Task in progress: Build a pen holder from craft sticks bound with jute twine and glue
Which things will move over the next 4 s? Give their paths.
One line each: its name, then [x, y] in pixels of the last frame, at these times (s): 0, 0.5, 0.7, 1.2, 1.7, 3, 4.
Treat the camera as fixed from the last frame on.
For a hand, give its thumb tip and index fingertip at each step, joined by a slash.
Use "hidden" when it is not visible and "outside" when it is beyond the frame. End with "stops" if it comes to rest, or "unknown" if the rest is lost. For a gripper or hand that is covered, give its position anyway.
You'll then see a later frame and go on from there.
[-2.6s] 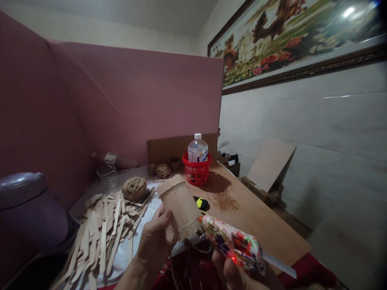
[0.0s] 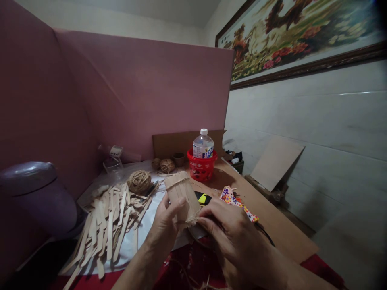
craft stick pen holder: [182, 197] [184, 200] [184, 199] [185, 201] [186, 203] [187, 209] [186, 202]
braided jute twine: [193, 222] [194, 219] [197, 220] [199, 219] [202, 222] [204, 228] [198, 221]
left hand: [187, 196]/[184, 190] [188, 198]/[185, 191] [188, 197]/[185, 190] [188, 198]/[187, 189] [187, 201]/[185, 187] [177, 210]/[183, 201] [187, 204]/[185, 186]
right hand: [204, 218]/[200, 223] [204, 215]/[199, 222] [206, 216]/[202, 224] [208, 216]/[205, 224] [212, 218]/[208, 225] [211, 221]/[209, 228] [207, 216]/[205, 225]

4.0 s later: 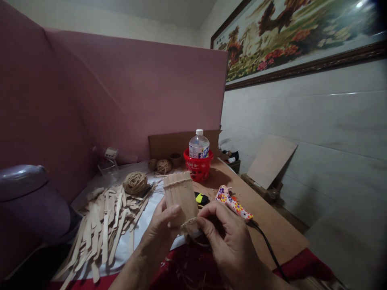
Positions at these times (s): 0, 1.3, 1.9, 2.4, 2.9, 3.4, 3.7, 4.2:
craft stick pen holder: [181, 202] [182, 204] [184, 201] [185, 199] [184, 199] [180, 195] stops
braided jute twine: [193, 221] [196, 222] [198, 217] [198, 213] [199, 218] [192, 217] [191, 225] [191, 245]
left hand: [183, 204]/[181, 187] [179, 205]/[180, 188] [179, 204]/[187, 192] [188, 213]/[192, 197] [184, 220]/[191, 196] [188, 217]/[187, 193] [175, 217]/[183, 194] [167, 214]/[185, 189]
right hand: [202, 215]/[200, 225] [198, 219]/[202, 229] [200, 214]/[205, 222] [199, 211]/[204, 220] [202, 213]/[208, 221] [197, 217]/[198, 216] [201, 231]/[200, 236] [216, 232]/[212, 253]

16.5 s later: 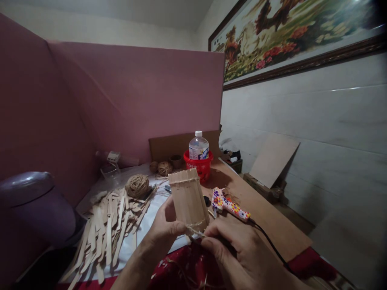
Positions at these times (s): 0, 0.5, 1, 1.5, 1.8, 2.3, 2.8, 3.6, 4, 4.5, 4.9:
braided jute twine: [195, 232] [201, 229] [204, 227] [205, 225] [206, 225] [204, 224] [204, 219] [200, 229] [200, 230] [195, 234] [196, 234]
left hand: [189, 226]/[195, 195] [191, 228]/[199, 198] [188, 226]/[198, 202] [181, 225]/[196, 202] [179, 226]/[192, 201] [174, 226]/[192, 198] [182, 216]/[193, 198] [192, 226]/[196, 197] [193, 228]/[198, 198] [185, 230]/[195, 203] [189, 232]/[195, 204]
right hand: [206, 238]/[207, 250] [212, 229]/[213, 243] [214, 220]/[216, 235] [215, 219]/[218, 236] [213, 217]/[217, 234] [210, 215]/[214, 230] [212, 212]/[214, 226] [210, 234]/[209, 236] [211, 234]/[210, 238] [207, 243]/[205, 242] [208, 240]/[205, 238]

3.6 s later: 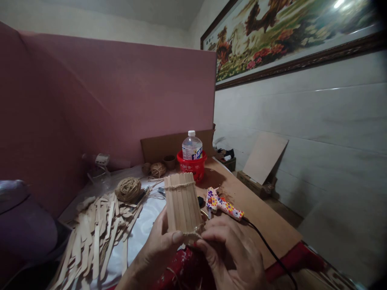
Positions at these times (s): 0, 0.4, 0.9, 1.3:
braided jute twine: [193, 234] [193, 236] [187, 240] [189, 240]
left hand: [184, 232]/[189, 200] [185, 235]/[191, 200] [176, 237]/[188, 206] [181, 239]/[188, 207]
right hand: [203, 239]/[202, 242] [205, 239]/[203, 243] [200, 249]/[198, 249] [201, 246]/[198, 245]

